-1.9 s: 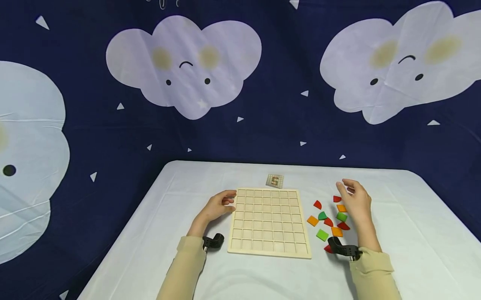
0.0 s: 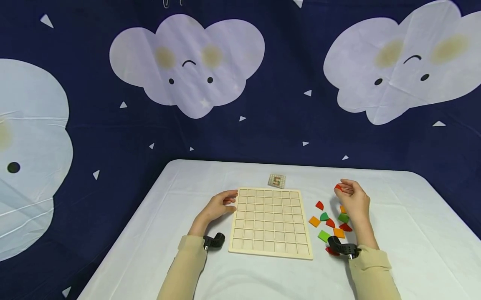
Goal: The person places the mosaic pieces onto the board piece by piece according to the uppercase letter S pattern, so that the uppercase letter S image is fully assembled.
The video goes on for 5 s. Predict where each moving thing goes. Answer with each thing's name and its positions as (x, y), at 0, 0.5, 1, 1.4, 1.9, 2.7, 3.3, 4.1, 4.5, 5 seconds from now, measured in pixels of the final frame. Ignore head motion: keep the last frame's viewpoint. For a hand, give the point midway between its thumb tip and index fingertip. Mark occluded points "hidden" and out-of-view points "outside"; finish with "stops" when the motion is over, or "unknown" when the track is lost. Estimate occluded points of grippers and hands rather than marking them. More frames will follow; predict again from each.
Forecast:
red quarter-circle mosaic piece: (339, 187) (319, 181) (290, 181) (279, 192) (276, 199) stops
orange square mosaic piece: (343, 209) (343, 209) (343, 209) (343, 209) (343, 209) (343, 209) (343, 209) (343, 209) (345, 210) (343, 197)
right hand: (340, 185) (320, 179) (291, 180) (279, 190) (275, 198) (277, 190) (333, 181) (349, 205) (349, 207) (346, 194)

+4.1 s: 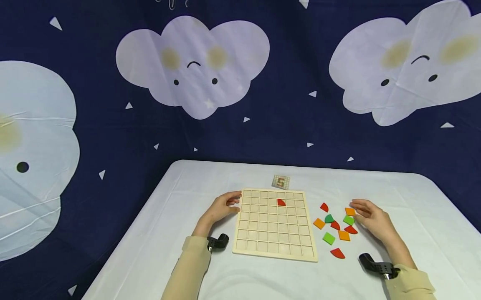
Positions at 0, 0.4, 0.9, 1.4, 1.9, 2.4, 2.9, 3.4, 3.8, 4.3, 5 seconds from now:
orange square mosaic piece: (350, 212) (350, 212) (348, 199) (310, 192) (289, 190) (275, 195) (273, 200) stops
right hand: (354, 207) (354, 209) (351, 196) (313, 189) (291, 188) (278, 191) (274, 198) (273, 199) (273, 199) (272, 199) (308, 180)

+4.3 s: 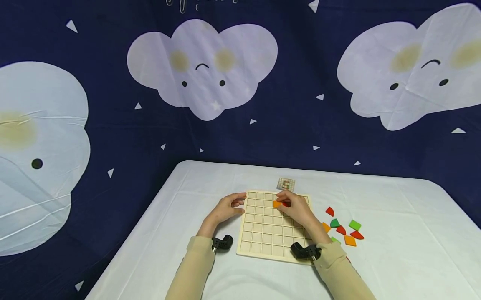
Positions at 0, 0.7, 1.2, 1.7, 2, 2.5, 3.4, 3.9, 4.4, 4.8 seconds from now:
red quarter-circle mosaic piece: (330, 212) (330, 212) (330, 212) (330, 210) (327, 211) (326, 210) (303, 193) (279, 194) (269, 197) (268, 202)
right hand: (277, 202) (314, 183) (331, 199) (331, 208) (329, 209) (327, 209) (303, 193) (279, 193) (268, 196) (267, 201)

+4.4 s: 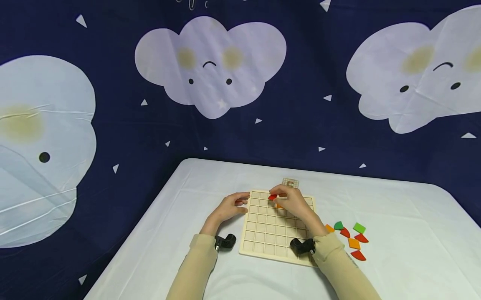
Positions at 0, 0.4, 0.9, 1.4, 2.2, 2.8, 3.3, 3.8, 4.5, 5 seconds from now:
light green square mosaic piece: (359, 228) (359, 228) (359, 228) (359, 228) (359, 228) (359, 228) (359, 228) (360, 227) (362, 225) (359, 208)
right hand: (272, 197) (271, 202) (271, 203) (271, 203) (298, 190) (345, 200) (361, 210) (357, 222) (360, 223) (357, 205)

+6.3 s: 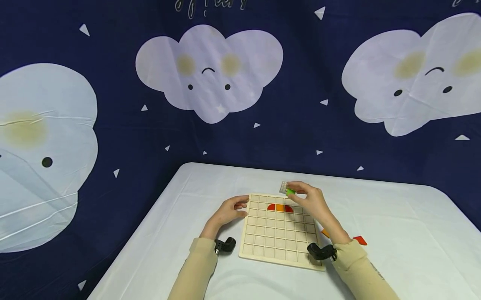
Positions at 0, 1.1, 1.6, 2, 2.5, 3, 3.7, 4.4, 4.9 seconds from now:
light green square mosaic piece: (290, 193) (271, 207) (270, 213) stops
right hand: (289, 190) (269, 204) (267, 210) (267, 210) (271, 201) (318, 194) (366, 224) (361, 236) (364, 230)

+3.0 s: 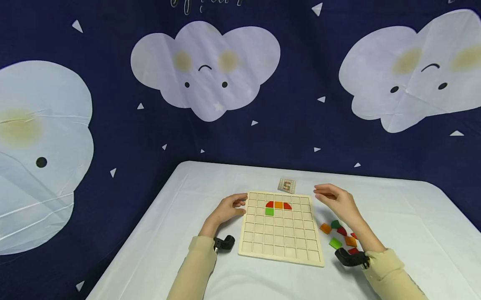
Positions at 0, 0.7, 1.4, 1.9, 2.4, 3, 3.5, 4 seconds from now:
red quarter-circle mosaic piece: (355, 236) (355, 236) (356, 235) (358, 228) (351, 207) (298, 201) (275, 207) (270, 216)
right hand: (316, 191) (363, 220) (358, 232) (362, 226) (353, 206) (301, 200) (277, 205) (270, 215)

